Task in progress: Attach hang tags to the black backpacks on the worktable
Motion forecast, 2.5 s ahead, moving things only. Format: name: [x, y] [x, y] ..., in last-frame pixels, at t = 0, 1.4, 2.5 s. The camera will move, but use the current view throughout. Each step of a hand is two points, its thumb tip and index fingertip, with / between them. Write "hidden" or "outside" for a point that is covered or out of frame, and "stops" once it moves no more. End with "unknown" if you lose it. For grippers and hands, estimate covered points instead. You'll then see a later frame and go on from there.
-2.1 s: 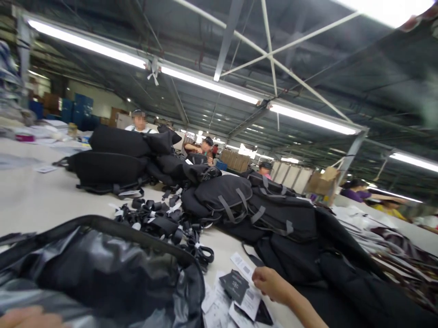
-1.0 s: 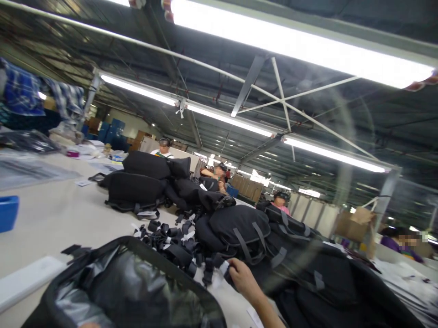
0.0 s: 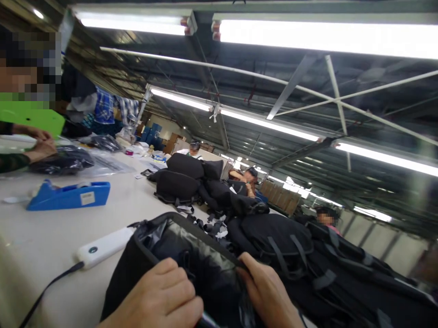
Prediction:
black backpack with gray straps: [179, 273] [173, 280] [173, 280]
left hand: [193, 297]/[200, 305] outside outside
right hand: [239, 270]/[234, 272] outside unknown

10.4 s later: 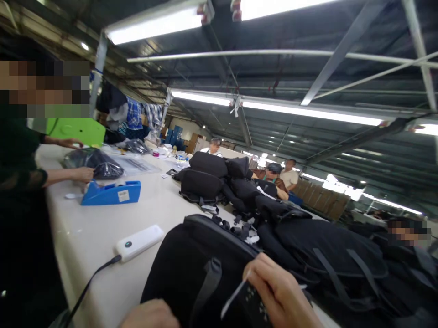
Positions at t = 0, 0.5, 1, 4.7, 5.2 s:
black backpack with gray straps: [198, 273] [201, 275] [221, 284] [217, 273] [218, 266]
black hang tag with snowflake logo: [252, 305] [263, 309] hidden hidden hidden
right hand: [249, 264]/[250, 285] [257, 271]/[254, 289] unknown

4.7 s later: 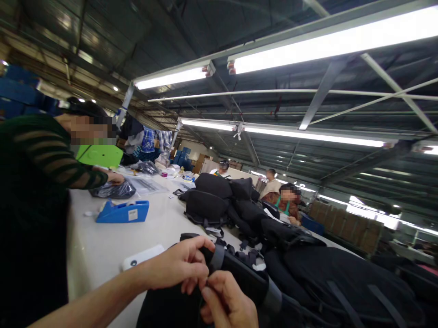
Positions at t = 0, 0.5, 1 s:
black backpack with gray straps: [212, 287] [214, 283] [221, 281]
left hand: [203, 278]/[213, 258] [175, 301]/[176, 315] [214, 275]/[218, 282]

